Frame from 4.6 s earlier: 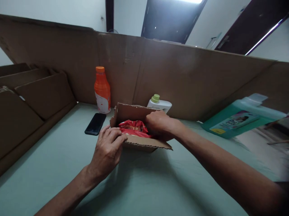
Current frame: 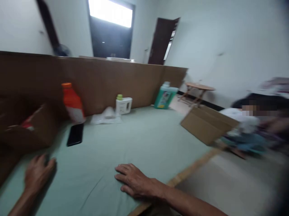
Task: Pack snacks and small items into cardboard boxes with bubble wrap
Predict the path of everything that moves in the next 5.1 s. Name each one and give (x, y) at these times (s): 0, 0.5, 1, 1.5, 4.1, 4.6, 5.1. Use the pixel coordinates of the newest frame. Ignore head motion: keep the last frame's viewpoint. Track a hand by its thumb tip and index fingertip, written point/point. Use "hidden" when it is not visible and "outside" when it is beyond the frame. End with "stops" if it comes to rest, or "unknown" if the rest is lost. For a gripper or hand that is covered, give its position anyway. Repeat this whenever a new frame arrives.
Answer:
cardboard box with red packets and a white pouch: (208, 124) (218, 128) (192, 132) (158, 140) hidden hidden (119, 140)
bubble wrap strip: (107, 115) (107, 115) (107, 115) (107, 115) (107, 115) (126, 110) (145, 127)
left hand: (53, 157)/(50, 154) (90, 181)/(84, 172) (90, 182)/(85, 173) (116, 172)/(110, 157) unknown
right hand: (122, 192)/(115, 182) (211, 120)/(213, 123) (194, 138)/(195, 139) (184, 155)/(178, 145) (127, 120)/(126, 122) (129, 105)/(128, 107) (143, 149)/(139, 135)

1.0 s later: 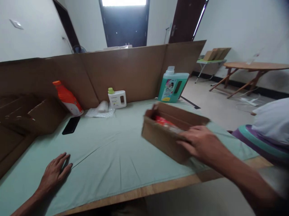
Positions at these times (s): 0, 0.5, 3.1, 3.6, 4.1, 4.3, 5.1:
cardboard box with red packets and a white pouch: (172, 132) (139, 137) hidden hidden (95, 133) (90, 126) (95, 113)
bubble wrap strip: (103, 108) (103, 108) (103, 108) (116, 103) (132, 121) stops
left hand: (70, 164)/(70, 156) (87, 160)/(85, 147) unknown
right hand: (176, 139)/(179, 141) (161, 158)/(161, 145) (110, 113)/(111, 116) (115, 99)/(117, 100) (115, 144)/(118, 130) (109, 136)/(110, 123) (132, 125)/(129, 126)

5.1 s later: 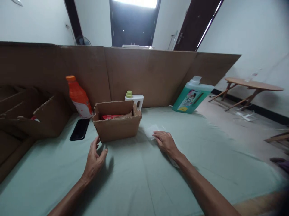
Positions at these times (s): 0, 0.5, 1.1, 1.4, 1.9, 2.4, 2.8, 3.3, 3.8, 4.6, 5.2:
bubble wrap strip: (152, 133) (137, 169) (121, 185) (127, 180) (124, 179) (124, 179) (124, 179) (124, 179) (124, 179) (122, 179) (119, 190)
thin bubble wrap strip: (174, 153) (174, 153) (174, 153) (168, 145) (147, 147) (115, 182) (118, 184) (123, 163) (119, 163) (120, 170) (117, 185)
left hand: (106, 146)/(99, 134) (129, 177)/(125, 158) (113, 209)/(108, 180) (118, 199)/(117, 179) (107, 208)/(111, 189) (106, 189)/(108, 171) (108, 169)/(113, 163) (115, 154)/(120, 148) (112, 175)/(117, 168) (111, 197)/(111, 174) (108, 211)/(112, 192)
right hand: (155, 137)/(151, 137) (154, 168)/(147, 170) (143, 147)/(138, 142) (186, 167)/(173, 154) (154, 166)/(145, 161) (128, 194)/(121, 194) (129, 214)/outside (129, 193)/(123, 187) (141, 215)/(127, 200) (135, 211)/(129, 202) (128, 208)/(122, 198)

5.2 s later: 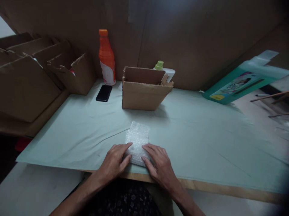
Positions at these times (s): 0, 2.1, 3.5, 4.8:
cardboard box with red packets and a white pouch: (145, 89) (139, 117) (140, 115) (107, 116)
bubble wrap strip: (137, 146) (182, 102) (130, 119) (130, 119)
thin bubble wrap strip: (138, 141) (181, 101) (130, 119) (130, 119)
left hand: (128, 154)/(133, 144) (117, 125)/(128, 125) (113, 134)/(98, 114) (97, 138)/(82, 126)
right hand: (145, 158)/(141, 150) (190, 105)/(189, 96) (169, 125)/(169, 119) (131, 124)/(132, 122)

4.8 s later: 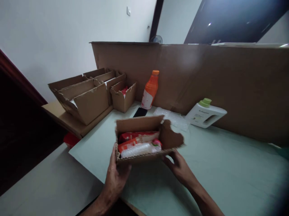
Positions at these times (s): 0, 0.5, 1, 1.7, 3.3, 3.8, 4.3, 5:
cardboard box with red packets and a white pouch: (144, 143) (105, 116) (104, 111) stops
bubble wrap strip: (138, 150) (138, 150) (138, 150) (138, 150) (138, 150) (138, 150) (138, 150) (101, 104)
thin bubble wrap strip: (138, 150) (138, 150) (138, 150) (138, 150) (138, 150) (138, 150) (138, 150) (101, 104)
left hand: (132, 163)/(120, 144) (106, 142)/(93, 131) (104, 132)/(92, 124) (112, 162)/(110, 150) (129, 183)/(129, 165) (142, 149)/(144, 144) unknown
right hand: (167, 160)/(166, 156) (118, 124)/(123, 115) (116, 130)/(114, 122) (125, 203)/(127, 178) (162, 202)/(160, 184) unknown

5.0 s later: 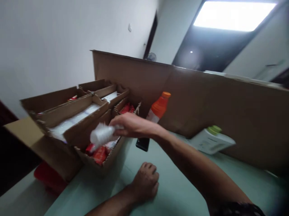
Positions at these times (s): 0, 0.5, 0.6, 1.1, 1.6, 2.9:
bubble wrap strip: (103, 135) (189, 145) (189, 145) (189, 145) (189, 145) hidden
thin bubble wrap strip: (103, 135) (189, 145) (189, 145) (189, 145) (189, 145) hidden
flat bubble wrap sheet: (75, 121) (75, 121) (75, 121) (75, 121) (75, 121) (65, 97)
right hand: (119, 135)/(115, 133) (185, 130)/(185, 124) (168, 118)/(164, 115) (128, 115)/(127, 116) (190, 119)/(194, 122) (92, 92)/(93, 94)

